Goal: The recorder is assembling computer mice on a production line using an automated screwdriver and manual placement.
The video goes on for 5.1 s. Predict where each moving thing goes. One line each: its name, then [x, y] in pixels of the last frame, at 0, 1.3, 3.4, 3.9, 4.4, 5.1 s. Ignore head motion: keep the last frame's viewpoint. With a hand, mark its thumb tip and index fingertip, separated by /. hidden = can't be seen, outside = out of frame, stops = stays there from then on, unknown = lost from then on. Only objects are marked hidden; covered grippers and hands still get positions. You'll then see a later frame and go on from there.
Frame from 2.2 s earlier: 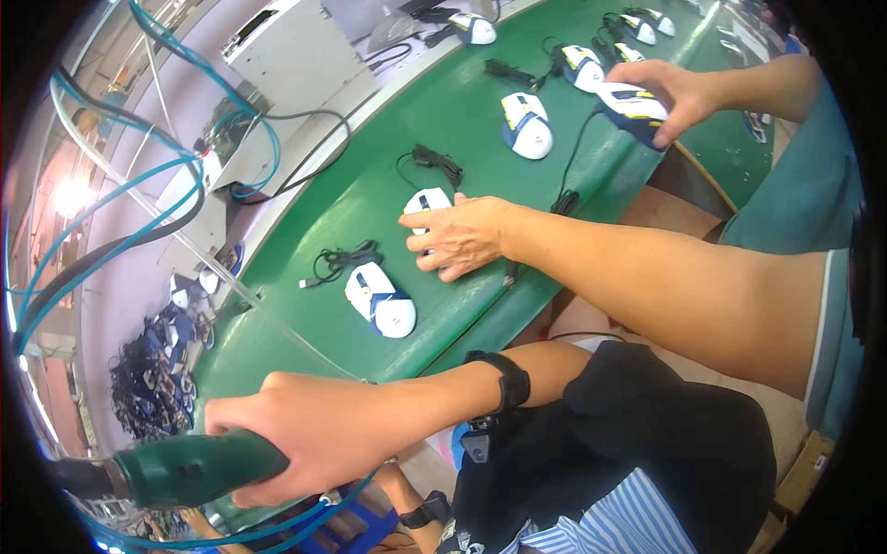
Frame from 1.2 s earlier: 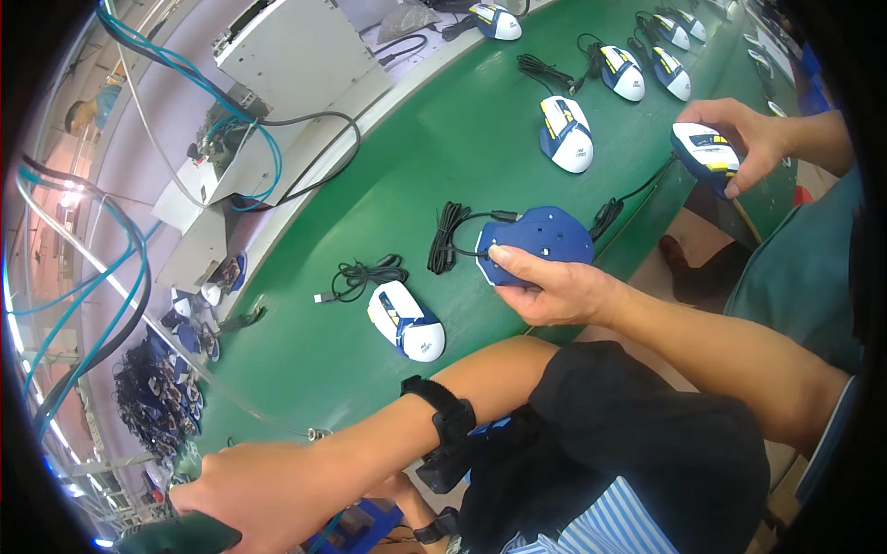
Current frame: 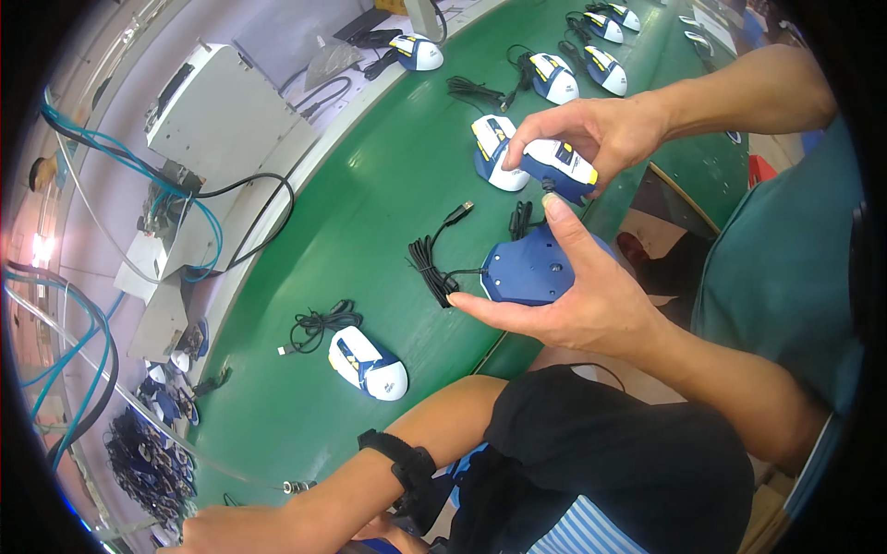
green automatic screwdriver: hidden hidden [203, 539] [219, 512] [224, 510] [241, 492]
right hand: [542, 205]/[443, 263] [248, 469]/[190, 428] unknown

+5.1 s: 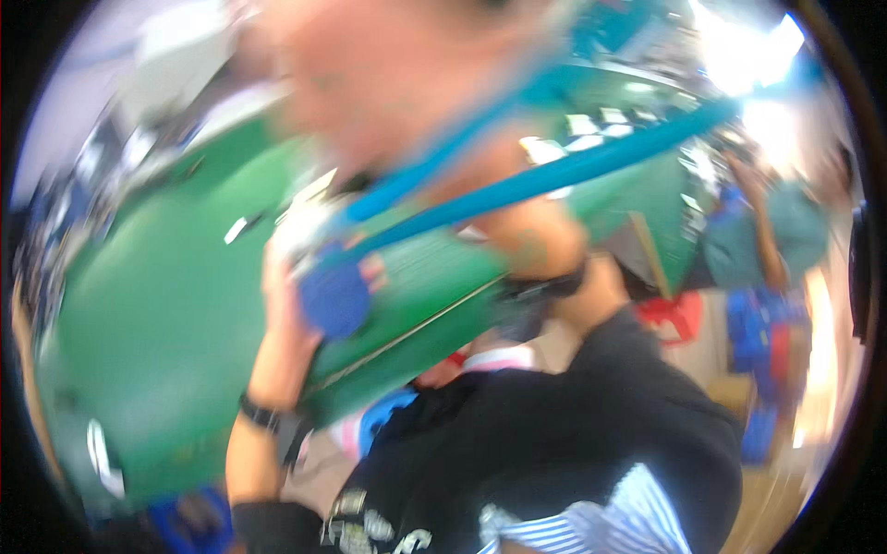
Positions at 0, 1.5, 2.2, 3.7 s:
green automatic screwdriver: [322, 208] [254, 176] [339, 124] [389, 169]
blue and white wired mouse: [334, 291] [317, 281] [310, 271] [296, 272]
left hand: [293, 216]/[349, 211] [287, 208]/[345, 202] [275, 202]/[333, 200] [267, 200]/[316, 194]

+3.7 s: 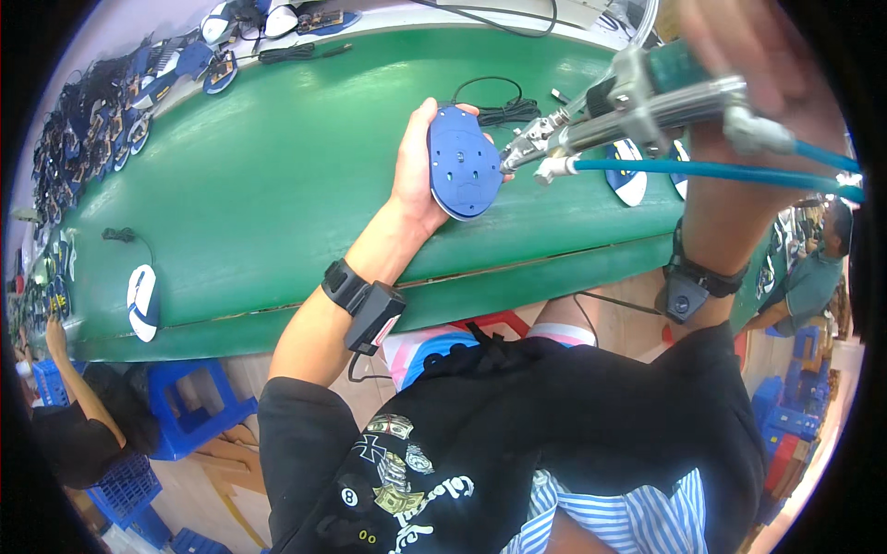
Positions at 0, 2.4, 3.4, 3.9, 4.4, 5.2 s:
green automatic screwdriver: [644, 94] hidden [722, 240] [693, 231] [675, 215] [601, 161]
blue and white wired mouse: [463, 163] [473, 155] [547, 144] [531, 160] stops
blue and white wired mouse: [143, 302] [143, 302] [143, 302] [159, 282] [164, 269] [436, 281]
left hand: [430, 100]/[477, 112] [443, 98]/[484, 103] [505, 159]/[487, 95] [183, 276]/[160, 239] [187, 249]/[182, 215] [379, 242]/[425, 195]

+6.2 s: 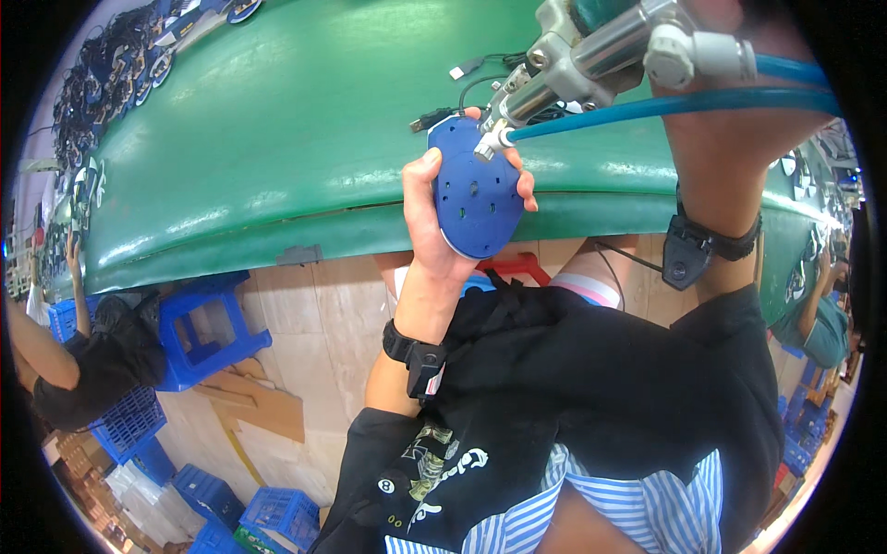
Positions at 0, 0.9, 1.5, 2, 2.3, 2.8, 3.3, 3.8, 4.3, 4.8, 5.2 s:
green automatic screwdriver: [582, 48] [530, 27] [557, 42] [620, 73] [611, 76] [610, 77] [686, 124] [659, 153] [641, 175] [681, 178] [652, 200]
blue and white wired mouse: [475, 187] [471, 190] [473, 191] [444, 217] [445, 217] [447, 220] [456, 229] [465, 236] [468, 233] [456, 241] [449, 250]
left hand: [419, 149]/[485, 126] [423, 141]/[477, 110] [420, 134]/[470, 104] [419, 130]/[475, 103] [425, 129]/[487, 103] [425, 128]/[482, 104] [418, 133]/[475, 108] [414, 133]/[465, 109] [413, 132]/[469, 103] [409, 131]/[457, 101] [413, 132]/[464, 108]

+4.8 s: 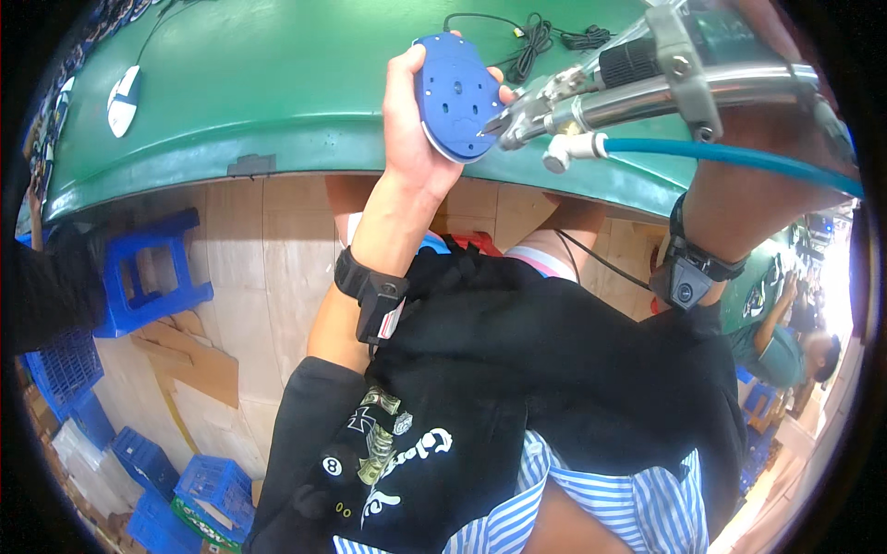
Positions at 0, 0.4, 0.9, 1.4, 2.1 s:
green automatic screwdriver: [672, 72] [648, 87] [628, 85] [772, 135] [737, 120]
blue and white wired mouse: [459, 97] [449, 106] [454, 83] outside outside
left hand: [415, 46]/[464, 35] [418, 48]/[470, 41] [419, 37]/[468, 31] [451, 20]/outside [151, 106]/[134, 74]

